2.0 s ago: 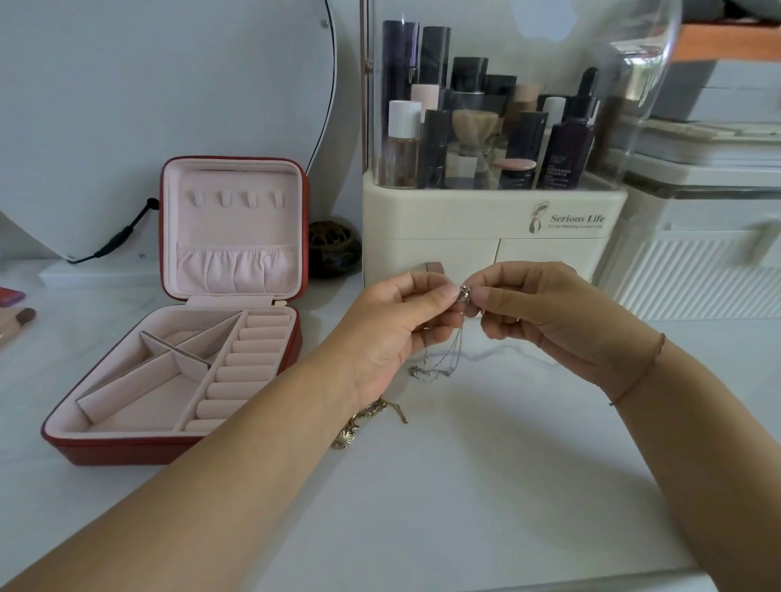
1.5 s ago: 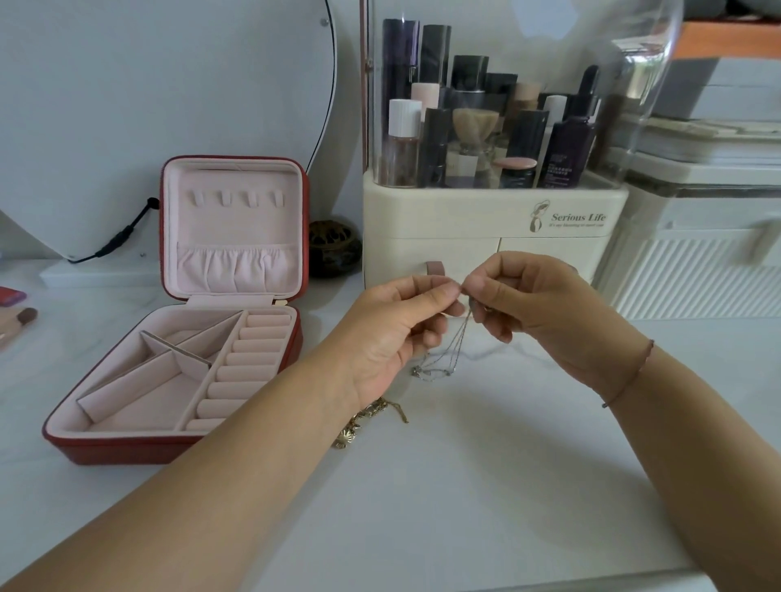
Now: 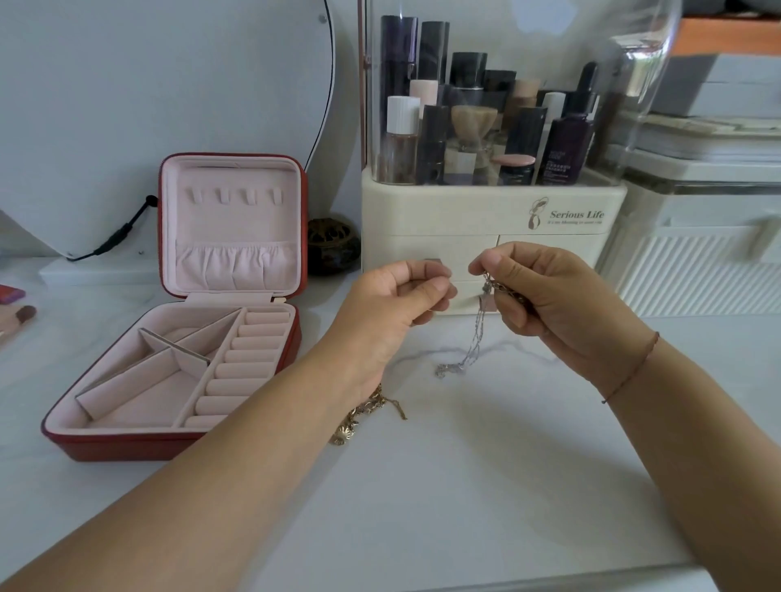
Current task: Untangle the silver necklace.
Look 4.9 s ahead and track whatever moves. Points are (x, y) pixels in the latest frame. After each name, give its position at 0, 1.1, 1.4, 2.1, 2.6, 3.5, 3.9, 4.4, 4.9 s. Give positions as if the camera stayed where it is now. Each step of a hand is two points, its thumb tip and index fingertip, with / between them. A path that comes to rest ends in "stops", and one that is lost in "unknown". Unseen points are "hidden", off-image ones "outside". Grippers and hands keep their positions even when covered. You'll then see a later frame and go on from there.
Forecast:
left hand: (448, 283)/(453, 276) (464, 290)/(470, 296) (449, 281)/(454, 288) (441, 288)/(448, 292) (463, 287)/(477, 296) (454, 277)/(452, 291) (462, 285)/(467, 288) (464, 289)/(471, 288) (456, 316)/(489, 309)
right hand: (485, 253)/(470, 273) (481, 256)/(462, 277) (484, 257)/(467, 275) (480, 255)/(466, 271) (468, 260)/(454, 283) (498, 242)/(480, 270) (492, 249)/(479, 277) (489, 252)/(488, 271) (481, 259)/(469, 265)

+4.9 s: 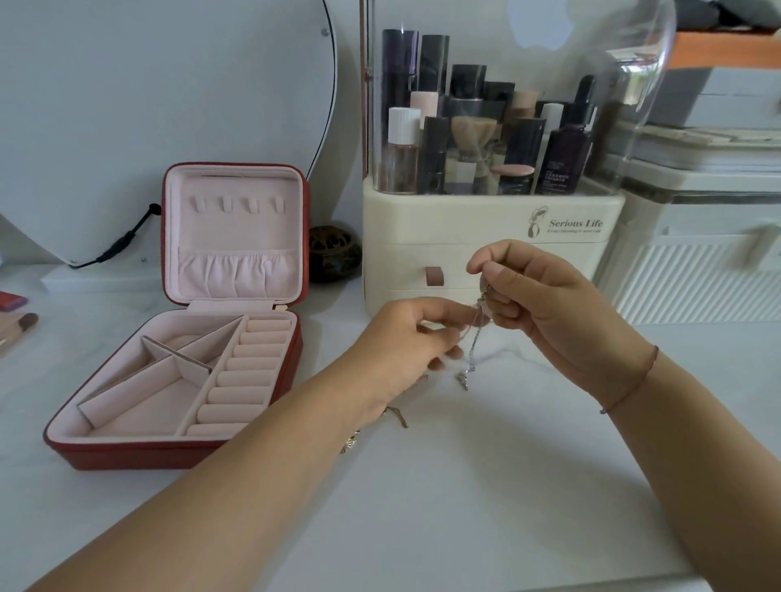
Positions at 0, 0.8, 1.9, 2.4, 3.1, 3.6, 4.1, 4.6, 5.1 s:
silver chain necklace: (477, 327) (480, 335) (468, 329) (472, 331) (459, 325) (453, 325) (466, 336) (457, 333) (453, 335)
left hand: (457, 325)/(489, 317) (489, 315)/(492, 315) (471, 309)/(478, 312) (459, 298)/(473, 299) (461, 295)/(468, 299) (456, 298)/(461, 301) (459, 301)/(470, 322) (456, 292)/(462, 318) (457, 286)/(467, 302)
right hand: (482, 268)/(469, 274) (484, 268)/(466, 272) (470, 307)/(446, 289) (473, 286)/(449, 280) (474, 294)/(450, 284) (458, 304)/(458, 303) (468, 306)/(462, 310) (464, 309)/(465, 315) (468, 313)/(463, 318)

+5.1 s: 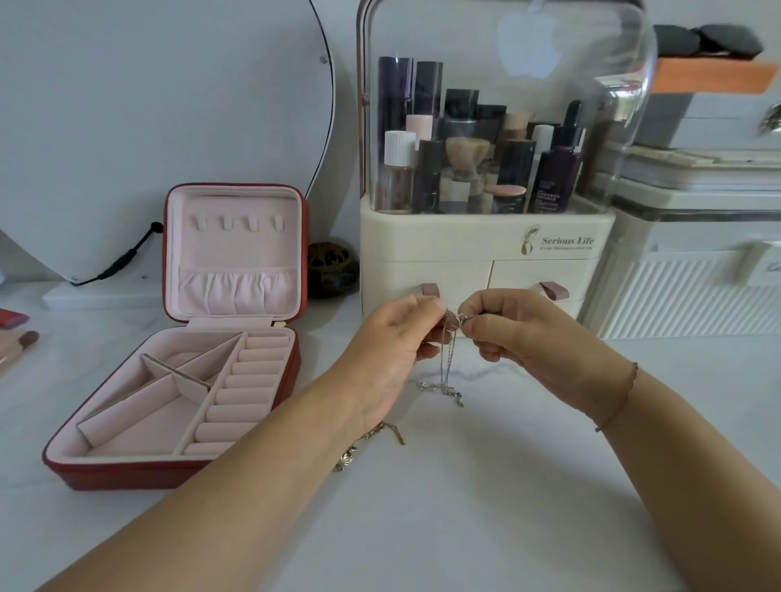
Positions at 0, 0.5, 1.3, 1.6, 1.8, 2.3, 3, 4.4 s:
silver chain necklace: (449, 352) (450, 342) (465, 346) (458, 349) (451, 348) (442, 350) (440, 344) (450, 353)
left hand: (452, 303)/(462, 319) (451, 310)/(460, 301) (466, 316)/(470, 317) (471, 319)/(473, 322) (467, 317)/(468, 327) (453, 314)/(461, 326) (441, 318)/(457, 315) (455, 317)/(462, 348)
right hand: (463, 330)/(458, 335) (453, 314)/(459, 322) (472, 320)/(471, 317) (466, 318)/(469, 320) (461, 330)/(470, 333) (460, 328)/(469, 328) (457, 318)/(448, 322) (461, 310)/(458, 319)

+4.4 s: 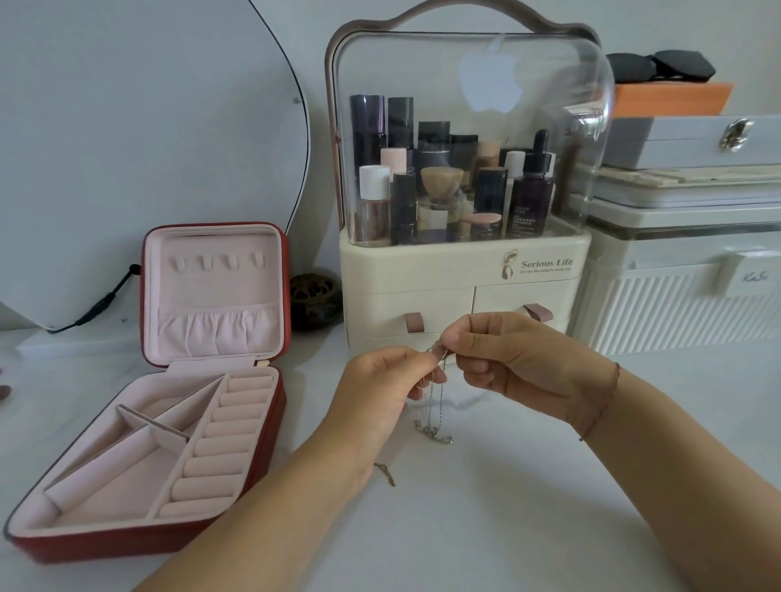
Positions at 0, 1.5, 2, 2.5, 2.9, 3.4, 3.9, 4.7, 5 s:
silver chain necklace: (437, 386) (428, 336) (430, 328) (430, 338) (459, 347) (442, 366) (441, 371) (449, 394) (443, 393)
left hand: (440, 348)/(449, 380) (401, 328)/(410, 336) (390, 319)/(389, 336) (383, 321)/(387, 337) (424, 349)/(440, 370) (436, 360)/(422, 337) (434, 350)/(436, 366) (454, 355)/(456, 355) (439, 352)/(447, 360)
right hand: (445, 342)/(443, 351) (474, 303)/(448, 313) (471, 307)/(486, 322) (476, 312)/(478, 325) (472, 300)/(461, 313) (455, 321)/(435, 328) (448, 331)/(431, 329) (444, 340)/(427, 337) (443, 341)/(427, 341)

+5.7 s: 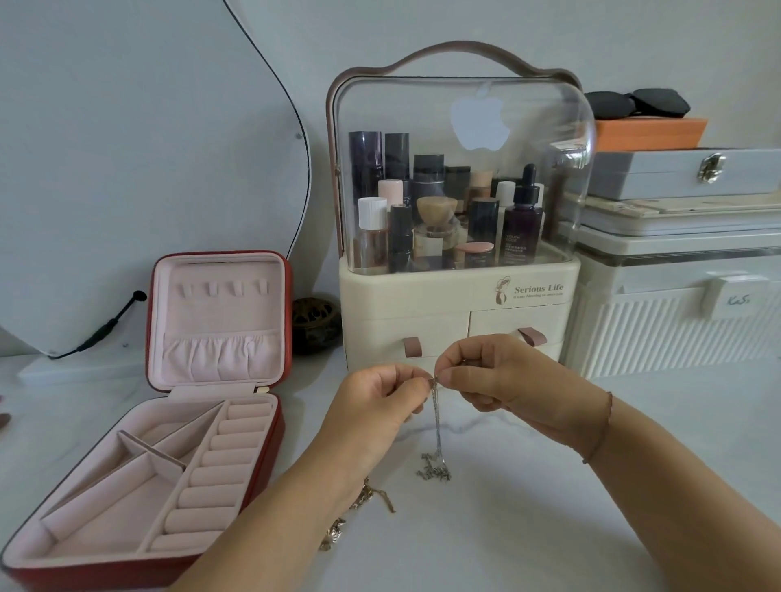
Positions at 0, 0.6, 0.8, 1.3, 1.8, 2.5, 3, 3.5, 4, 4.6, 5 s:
silver chain necklace: (437, 420) (443, 422) (438, 422) (435, 420) (429, 417) (437, 387) (434, 382) (452, 409) (448, 417) (453, 413) (436, 412)
left hand: (428, 377)/(441, 383) (444, 376)/(448, 382) (440, 375)/(447, 379) (431, 386)/(436, 388) (432, 373)/(434, 381) (413, 373)/(417, 369) (370, 343)/(392, 347) (431, 365)/(445, 405) (442, 382)/(445, 375) (455, 394)/(459, 395) (441, 380)/(443, 391)
right hand: (437, 379)/(435, 386) (442, 377)/(447, 387) (441, 376)/(441, 384) (432, 395)/(430, 390) (429, 386)/(428, 382) (465, 369)/(461, 378) (496, 401)/(510, 408) (460, 376)/(456, 388) (458, 367)/(439, 378) (454, 365)/(444, 372) (439, 398)/(429, 393)

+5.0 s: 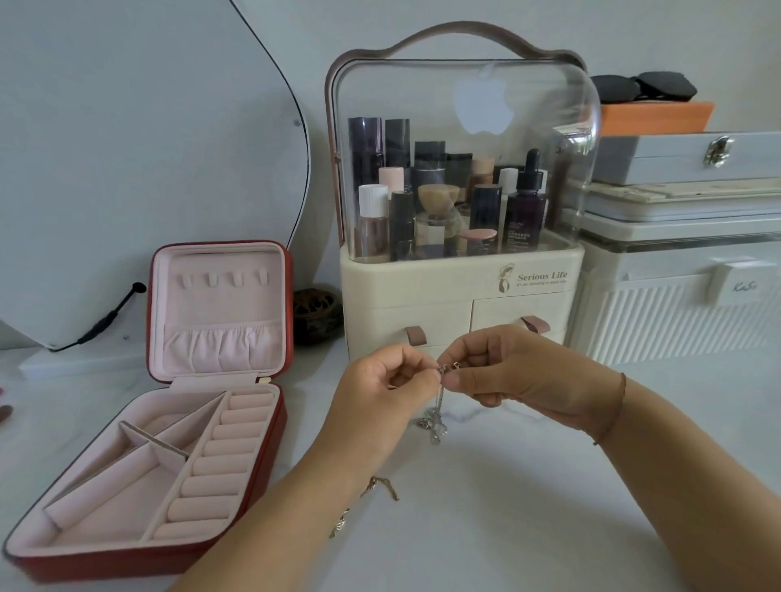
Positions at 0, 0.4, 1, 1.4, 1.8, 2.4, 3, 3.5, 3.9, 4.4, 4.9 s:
silver chain necklace: (439, 400) (435, 399) (439, 402) (435, 408) (445, 389) (439, 400) (440, 387) (478, 388) (469, 392) (459, 393) (425, 373)
left hand: (444, 368)/(446, 378) (432, 370)/(436, 372) (433, 383)/(445, 389) (430, 379)/(444, 387) (438, 366)/(446, 362) (441, 366)/(447, 377) (432, 371)/(437, 373) (430, 362)/(443, 365) (461, 381)/(458, 366) (447, 374)/(454, 381) (412, 352)/(420, 358)
right hand: (442, 386)/(432, 381) (436, 381)/(433, 378) (438, 379)/(436, 383) (444, 389)/(440, 395) (451, 358)/(453, 365) (453, 386)/(449, 387) (460, 358)/(470, 360) (471, 339)/(498, 346) (461, 352)/(462, 358) (458, 357)/(457, 357) (459, 345)/(459, 344)

